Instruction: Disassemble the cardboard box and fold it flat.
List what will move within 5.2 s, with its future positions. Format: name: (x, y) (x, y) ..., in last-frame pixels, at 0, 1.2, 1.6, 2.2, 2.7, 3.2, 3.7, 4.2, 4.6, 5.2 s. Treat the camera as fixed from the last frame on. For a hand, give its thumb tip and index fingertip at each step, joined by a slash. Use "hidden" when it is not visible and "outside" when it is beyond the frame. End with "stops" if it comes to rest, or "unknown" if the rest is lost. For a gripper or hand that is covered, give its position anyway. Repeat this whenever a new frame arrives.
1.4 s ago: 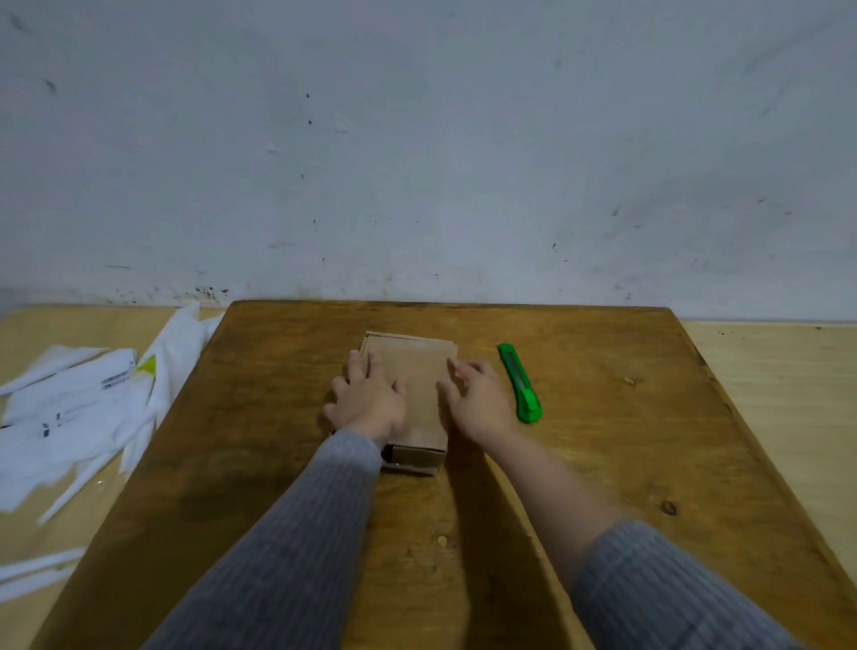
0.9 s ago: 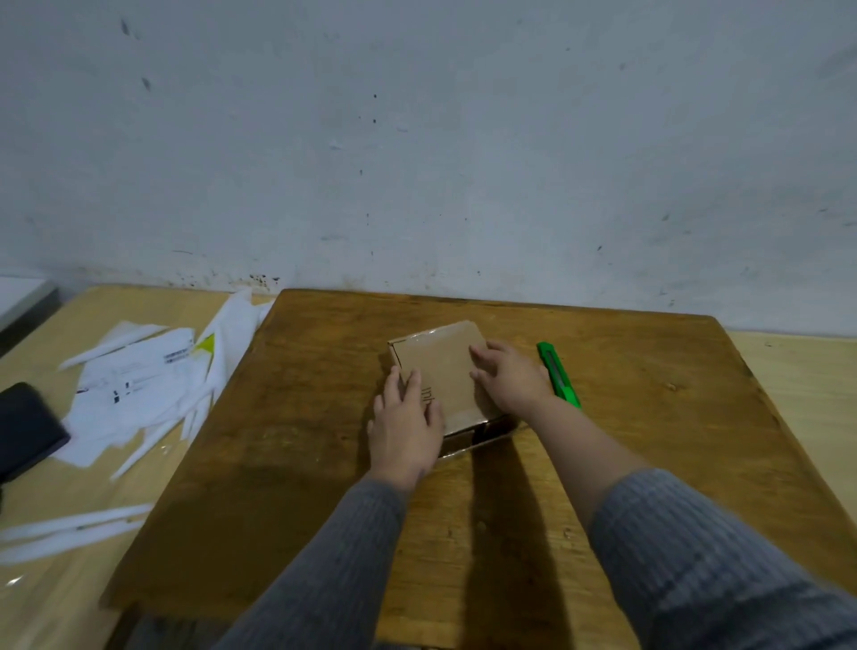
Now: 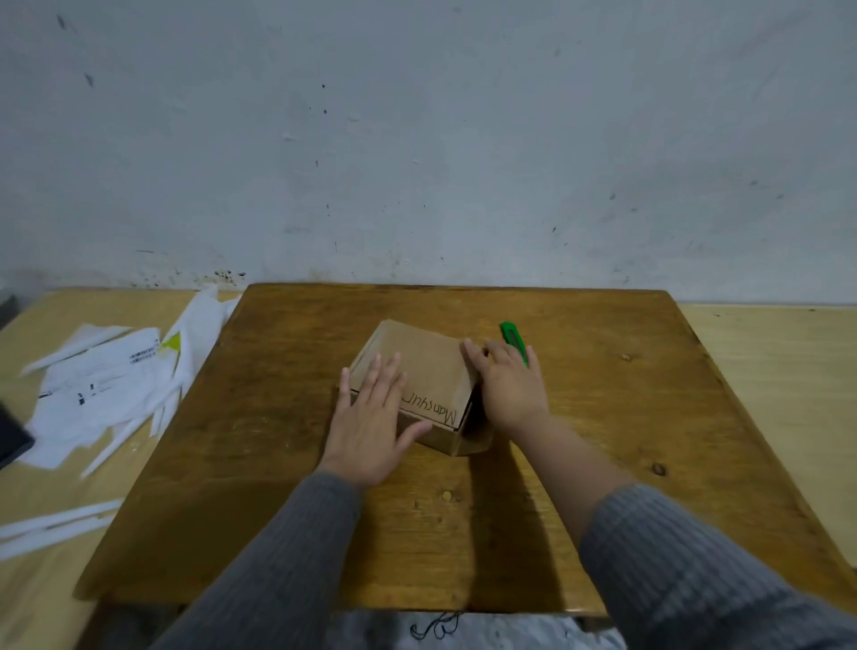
brown cardboard box: (418, 383) (423, 403) (422, 401) (424, 405) (421, 408) (420, 404) (411, 407) (415, 389) (425, 375) (433, 376)
left hand: (432, 419)/(404, 365) (426, 426)/(407, 379) (420, 452)/(344, 382) (414, 452)/(352, 383) (414, 455)/(346, 385) (410, 452)/(347, 392) (365, 380)/(326, 327) (355, 330)/(355, 294) (363, 317)/(364, 301) (356, 345)/(362, 302)
right hand: (483, 375)/(471, 328) (478, 418)/(469, 383) (462, 423)/(447, 388) (460, 437)/(448, 401) (437, 437)/(426, 400) (430, 438)/(416, 416) (411, 351)/(404, 345) (413, 436)/(395, 413) (477, 406)/(457, 396) (477, 411)/(491, 367)

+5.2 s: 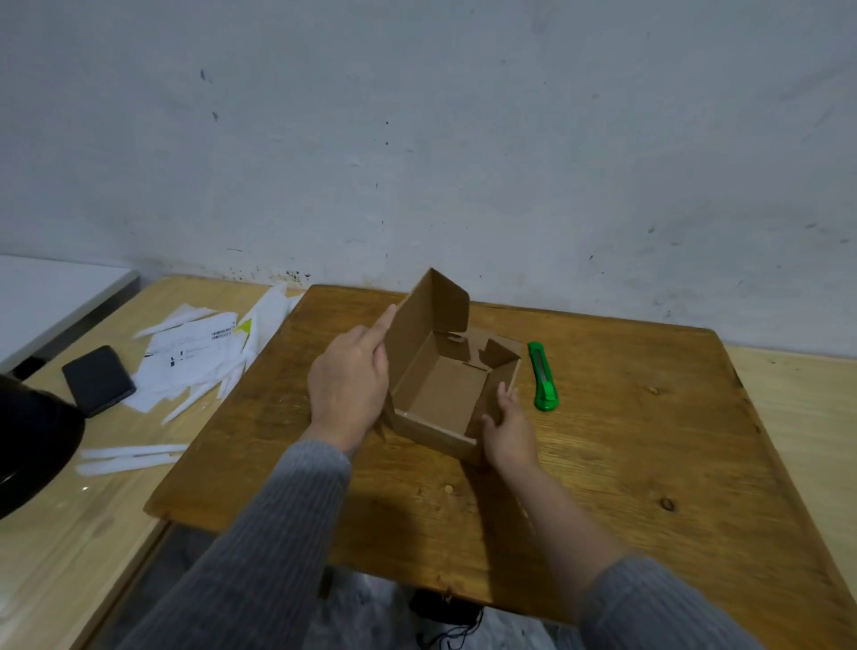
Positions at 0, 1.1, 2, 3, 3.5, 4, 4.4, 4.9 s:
brown cardboard box: (446, 375) (363, 377) (361, 400) (412, 420) (423, 399) (397, 382) (386, 385) (361, 411)
left hand: (379, 336)/(389, 302) (368, 398)/(372, 364) (398, 442)/(377, 397) (439, 475)/(401, 405) (417, 451)/(408, 382) (404, 433)/(378, 389) (375, 439)/(363, 386) (350, 475)/(349, 411)
right hand: (486, 416)/(506, 378) (434, 401)/(447, 359) (440, 406)/(460, 366) (502, 426)/(500, 402) (460, 457)/(484, 428) (440, 434)/(436, 410) (463, 412)/(510, 380) (425, 423)/(437, 390)

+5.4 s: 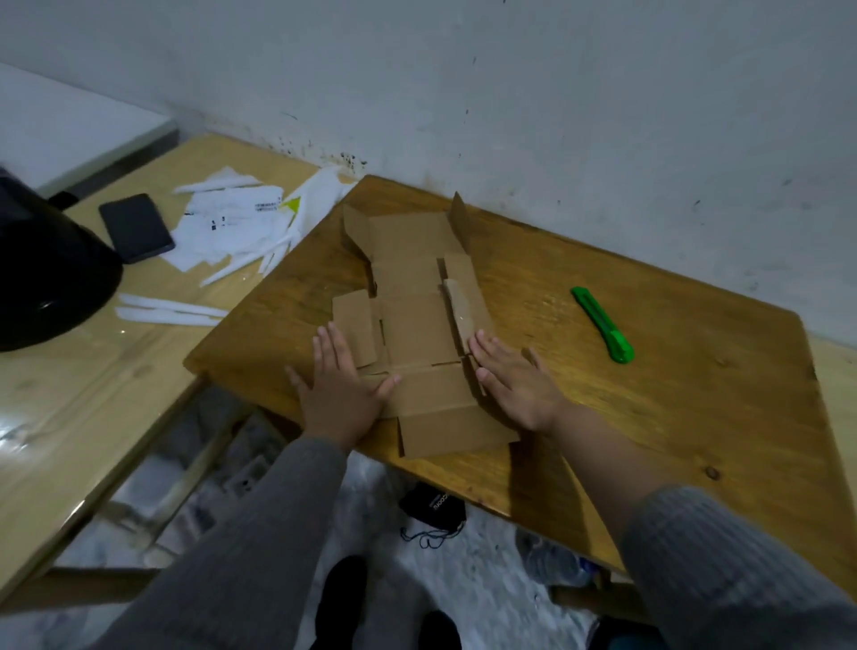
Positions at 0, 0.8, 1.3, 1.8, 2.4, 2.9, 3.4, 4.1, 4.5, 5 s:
brown cardboard box: (419, 331) (424, 333) (432, 329) (435, 327) (434, 332) (434, 333) (445, 335) (444, 301) stops
left hand: (399, 367)/(328, 324) (387, 338)/(356, 301) (448, 350)/(428, 310) (448, 360)/(432, 323) (375, 400)/(344, 360) (434, 410)/(415, 360) (382, 419)/(416, 362) (399, 371)/(396, 378) (422, 345)/(391, 300) (415, 333)/(406, 304)
right hand: (478, 365)/(470, 337) (470, 383)/(466, 345) (469, 383)/(467, 345) (469, 385)/(475, 337) (468, 383)/(466, 343) (470, 383)/(467, 346) (498, 399)/(477, 371) (513, 366)/(491, 352) (488, 339)/(489, 299) (482, 332)/(472, 319)

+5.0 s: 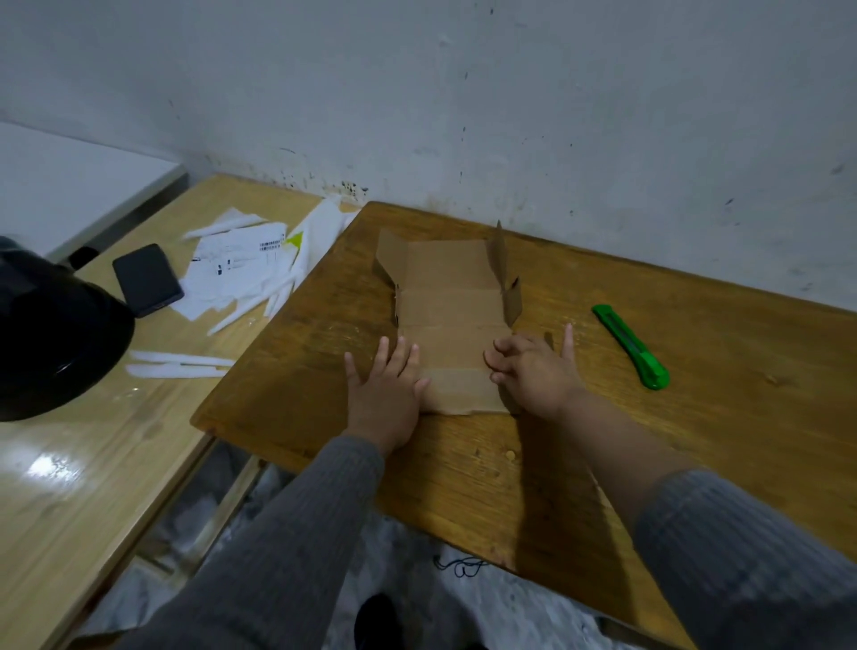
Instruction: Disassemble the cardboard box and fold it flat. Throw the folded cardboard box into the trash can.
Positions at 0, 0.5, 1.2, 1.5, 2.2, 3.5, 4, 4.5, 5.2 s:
brown cardboard box: (453, 328) (449, 326) (449, 305) (449, 312) (492, 320) (496, 305) (479, 308) (488, 313) (591, 326)
left hand: (424, 371)/(413, 338) (436, 385)/(420, 309) (455, 319)/(472, 298) (451, 327)/(475, 308) (484, 349)/(504, 325) (508, 329)/(527, 314) (462, 299)/(450, 274) (488, 324)/(427, 287) (572, 345)/(518, 245)
right hand: (496, 365)/(485, 349) (489, 372)/(496, 310) (439, 353)/(476, 317) (556, 295)/(576, 288) (589, 297)/(610, 290) (556, 300)/(556, 263) (492, 324)/(491, 294) (500, 338)/(531, 295) (628, 351)/(708, 258)

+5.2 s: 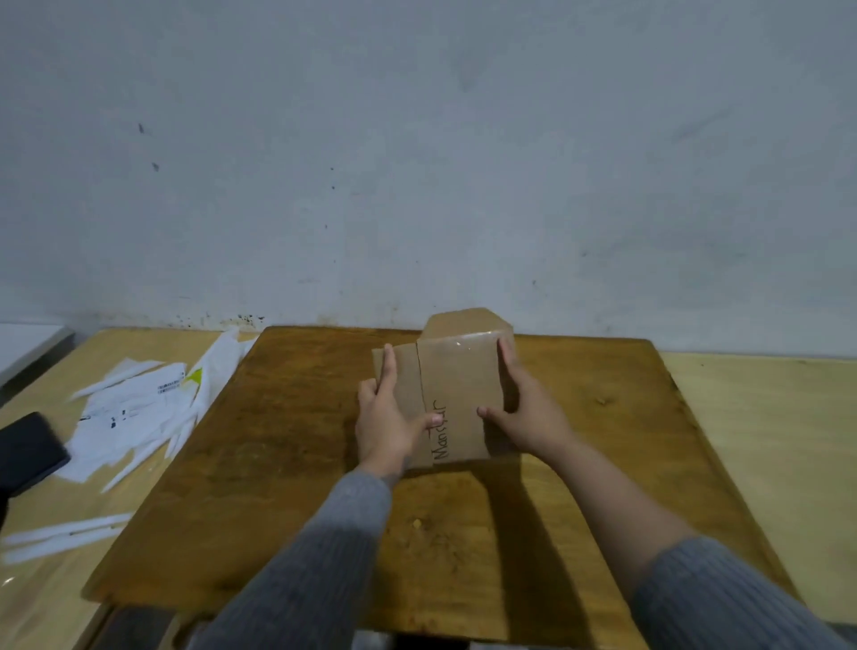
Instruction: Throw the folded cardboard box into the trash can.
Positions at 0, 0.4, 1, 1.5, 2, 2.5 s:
brown cardboard box: (449, 395) (601, 506) outside outside outside outside
left hand: (440, 414)/(381, 345) (572, 514)/(533, 396) outside outside outside outside
right hand: (479, 408)/(508, 330) (656, 520)/(693, 436) outside outside outside outside

